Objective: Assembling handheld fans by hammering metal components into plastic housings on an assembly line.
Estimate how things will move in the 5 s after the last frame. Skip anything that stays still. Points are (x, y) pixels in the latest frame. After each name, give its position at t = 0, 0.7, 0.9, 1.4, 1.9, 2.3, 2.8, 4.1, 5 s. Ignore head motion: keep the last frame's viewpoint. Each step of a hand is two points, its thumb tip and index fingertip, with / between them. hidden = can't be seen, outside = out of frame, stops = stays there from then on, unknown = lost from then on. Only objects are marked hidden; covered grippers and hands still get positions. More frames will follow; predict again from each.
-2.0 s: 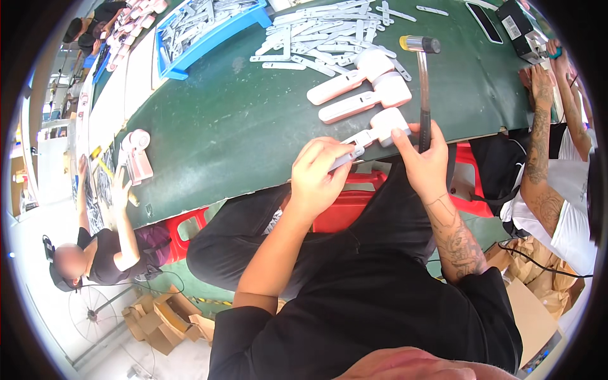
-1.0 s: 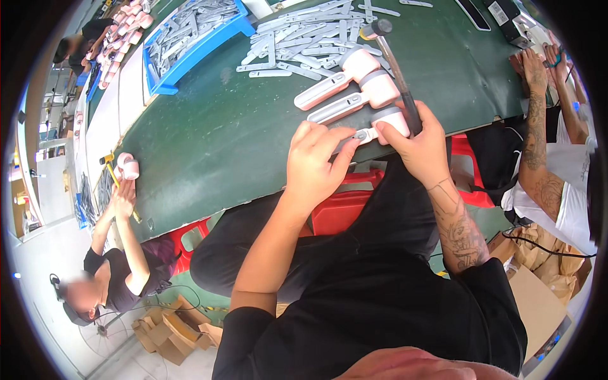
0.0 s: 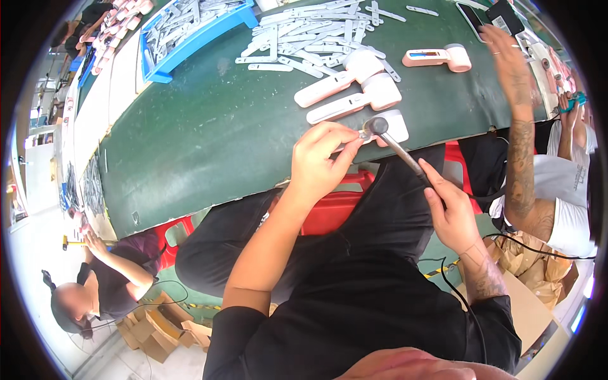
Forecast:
hammer with yellow and black head: (404, 155) (403, 97) (383, 101) (416, 99) (386, 119) (367, 129) (386, 131) (383, 139) (351, 120)
pink handheld fan: (342, 79) (342, 79) (353, 79) (345, 80) (341, 81) (341, 81) (339, 84) (333, 87) (325, 89)
pink handheld fan: (369, 134) (372, 132) (362, 124) (367, 117) (367, 114) (370, 114) (367, 117) (364, 117) (357, 117)
gray cover strip: (348, 143) (348, 138) (341, 129) (344, 123) stops
left hand: (358, 141)/(355, 137) (344, 156)/(330, 78) (341, 140)/(333, 79) (347, 137)/(311, 69) (348, 132)/(315, 75) (350, 133)/(309, 74) (350, 131)/(310, 74) (352, 131)/(310, 71) (352, 131)/(297, 69)
right hand: (430, 190)/(425, 161) (391, 152)/(415, 105) (379, 139)/(396, 118) (426, 148)/(427, 116) (421, 161)/(416, 125) (399, 173)/(387, 138) (411, 174)/(403, 138) (414, 178)/(404, 145) (392, 158)/(378, 125)

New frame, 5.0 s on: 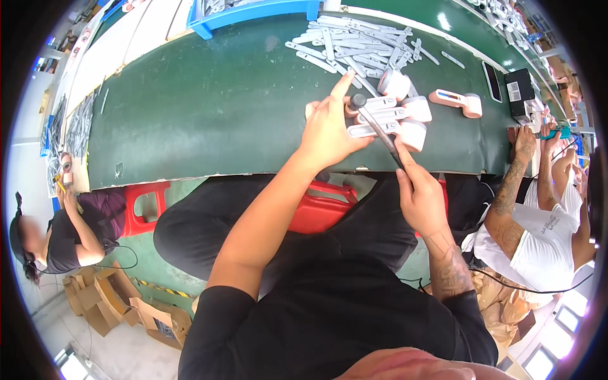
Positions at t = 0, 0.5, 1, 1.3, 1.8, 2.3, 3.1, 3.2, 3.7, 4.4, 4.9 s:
hammer with yellow and black head: (379, 132) (421, 128) (505, 118) (481, 83) (491, 126) (408, 101) (401, 92) (402, 92) (414, 127) (405, 158) (451, 148)
pink handheld fan: (384, 98) (385, 101) (315, 85) (139, 104) (114, 126) stops
pink handheld fan: (399, 113) (403, 115) (342, 94) (155, 95) (125, 100) stops
pink handheld fan: (393, 130) (396, 132) (343, 120) (160, 102) (142, 105) stops
pink handheld fan: (460, 102) (460, 102) (460, 102) (455, 102) (457, 149) (379, 145) (378, 138) stops
gray cover strip: hidden hidden hidden hidden (311, 50) (282, 46) (364, 142) (363, 141) (360, 144) stops
left hand: (371, 143)/(345, 74) (371, 147)/(352, 76) (308, 139)/(281, 90) (159, 117)/(125, 113) (286, 54)/(285, 44) (269, 43)/(267, 44) (366, 145)/(370, 140) (366, 144)/(369, 139) (368, 142)/(367, 138) (370, 143)/(368, 139) (358, 154)/(350, 126)
right hand: (404, 174)/(403, 142) (425, 169)/(432, 143) (483, 132)/(484, 127) (467, 100)/(475, 101) (467, 144)/(473, 139) (394, 140)/(411, 130) (384, 133)/(404, 122) (384, 133)/(404, 121) (424, 167)/(425, 146) (425, 196)/(426, 169) (439, 173)/(452, 156)

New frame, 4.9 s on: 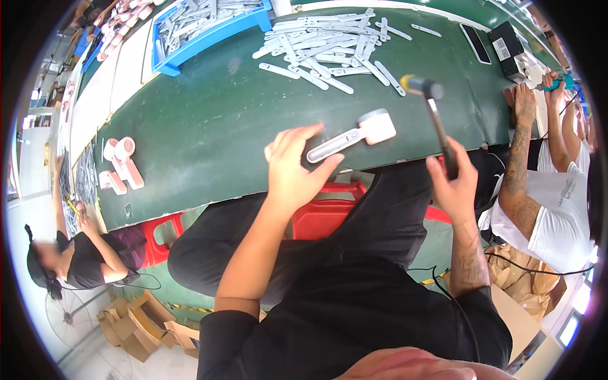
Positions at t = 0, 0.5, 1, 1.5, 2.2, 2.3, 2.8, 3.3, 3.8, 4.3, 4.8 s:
hammer with yellow and black head: (438, 127) (396, 102) (394, 102) (396, 101) (419, 31) (428, 25) (449, 87) (372, 90) (364, 90) (366, 93) (398, 148)
pink handheld fan: (356, 136) (346, 100) (344, 97) (344, 96) (346, 94) (352, 95) stops
pink handheld fan: hidden hidden hidden hidden (434, 81) (438, 79) (435, 130) (356, 140) stops
gray cover strip: (334, 145) (322, 105) (320, 103) (320, 100) (325, 98) stops
gray cover strip: hidden (282, 71) (282, 71) (282, 71) (282, 71) (282, 71) (282, 75) (233, 97) (340, 144) stops
left hand: (338, 157)/(323, 132) (313, 119)/(304, 103) (303, 114)/(294, 106) (299, 108)/(293, 102) (307, 110)/(304, 98) (310, 111)/(307, 98) (274, 75)/(271, 71) (234, 103)/(225, 92) (339, 147)/(347, 137) (346, 146)/(348, 136) (344, 144)/(342, 138)
right hand: (430, 158)/(441, 135) (418, 114)/(429, 123) (415, 116)/(426, 122) (417, 117)/(427, 121) (435, 66)/(436, 53) (438, 52)/(439, 45) (450, 118)/(455, 106) (369, 129)/(387, 114) (363, 130)/(381, 113) (373, 132)/(385, 114) (419, 191)/(412, 161)

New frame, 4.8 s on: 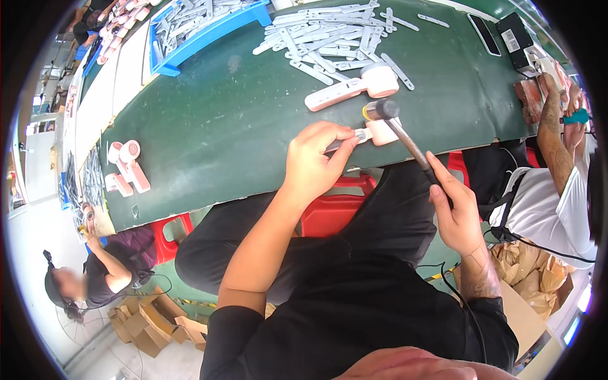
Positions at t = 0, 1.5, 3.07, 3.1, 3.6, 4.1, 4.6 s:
hammer with yellow and black head: (409, 143) (417, 122) (389, 129) (394, 125) (359, 142) (468, 92) (422, 81)
pink handheld fan: (358, 87) (356, 91) (356, 94) (355, 92) (352, 93) (355, 90) (155, 140)
pink handheld fan: (367, 135) (367, 108) (365, 114) (364, 112) (362, 112) (365, 109) (169, 144)
gray cover strip: (345, 142) (346, 116) (339, 122) (339, 120) (339, 118) (345, 115) hidden
left hand: (352, 140)/(349, 134) (357, 125)/(340, 84) (343, 132)/(302, 78) (344, 132)/(302, 78) (344, 131)/(301, 78) (356, 127)/(340, 79) (167, 157)/(149, 153)
right hand: (429, 189)/(422, 158) (432, 169)/(431, 137) (417, 169)/(408, 139) (419, 169)/(411, 138) (396, 178)/(384, 147) (464, 132)/(464, 116) (439, 106)/(452, 88)

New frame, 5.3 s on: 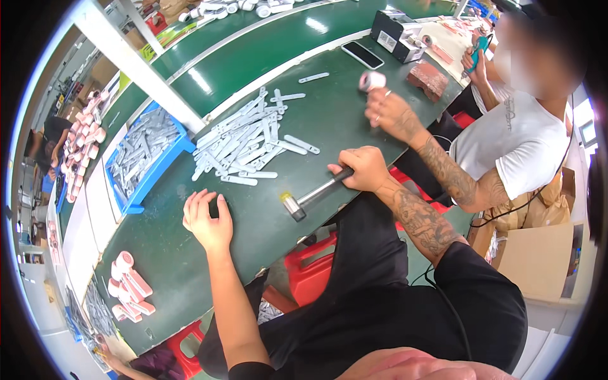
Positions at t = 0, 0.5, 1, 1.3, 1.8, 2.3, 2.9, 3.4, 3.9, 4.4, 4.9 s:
hammer with yellow and black head: (318, 191) (315, 95) (345, 141) (326, 154) (291, 168) (269, 186) (284, 178) (327, 201) (338, 168) (330, 140) (314, 193)
pink handheld fan: (373, 87) (327, 131) (347, 176) (325, 190) (302, 200) (293, 206) stops
gray cover strip: hidden hidden hidden hidden (265, 216) (282, 217) (279, 216) (280, 217) (278, 215) (276, 220) (276, 220)
left hand: (217, 199)/(212, 195) (225, 197)/(218, 194) (302, 158)/(292, 154) (283, 161)/(276, 158) (257, 209)/(250, 204) (287, 213)/(288, 202) (288, 210)/(283, 206) (290, 210)/(285, 208) (282, 209)/(272, 200) (195, 234)/(192, 234) (189, 232)/(187, 230)
right hand: (332, 166)/(348, 166) (333, 109)/(328, 98) (357, 154)/(354, 146) (338, 168)/(333, 158) (312, 180)/(306, 168) (298, 191)/(292, 179) (313, 190)/(307, 175) (366, 216)/(347, 198) (358, 196)/(352, 167) (324, 140)/(326, 137) (304, 155)/(311, 142)

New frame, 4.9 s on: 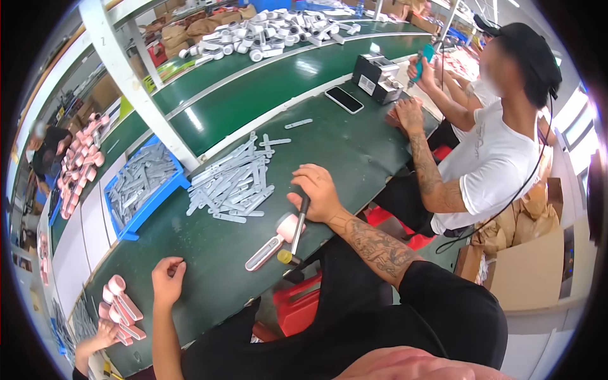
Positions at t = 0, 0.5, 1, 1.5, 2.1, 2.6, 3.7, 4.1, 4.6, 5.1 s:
hammer with yellow and black head: (298, 230) (310, 232) (327, 217) (321, 234) (312, 238) (308, 242) (312, 241) (308, 253) (309, 271) (289, 258)
pink handheld fan: (277, 239) (277, 239) (277, 239) (277, 239) (277, 239) (277, 239) (277, 239) (278, 242) (277, 241) (267, 227)
gray cover strip: (264, 253) (264, 253) (264, 253) (264, 253) (264, 253) (264, 253) (264, 253) (263, 255) (261, 254) (253, 238)
left hand: (182, 264)/(180, 261) (184, 271)/(182, 263) (200, 264)/(198, 256) (197, 267)/(195, 259) (198, 275)/(195, 265) (199, 281)/(196, 269) (211, 219)/(207, 204) (233, 212)/(221, 191) (259, 216)/(252, 207) (229, 213)/(225, 205)
right hand: (290, 196)/(295, 183) (291, 194)/(294, 178) (306, 191)/(310, 183) (298, 211)/(299, 191) (294, 217)/(300, 200) (293, 218)/(301, 204) (293, 216)/(303, 202) (291, 221)/(302, 205) (294, 246)/(284, 214) (279, 232)/(271, 201)

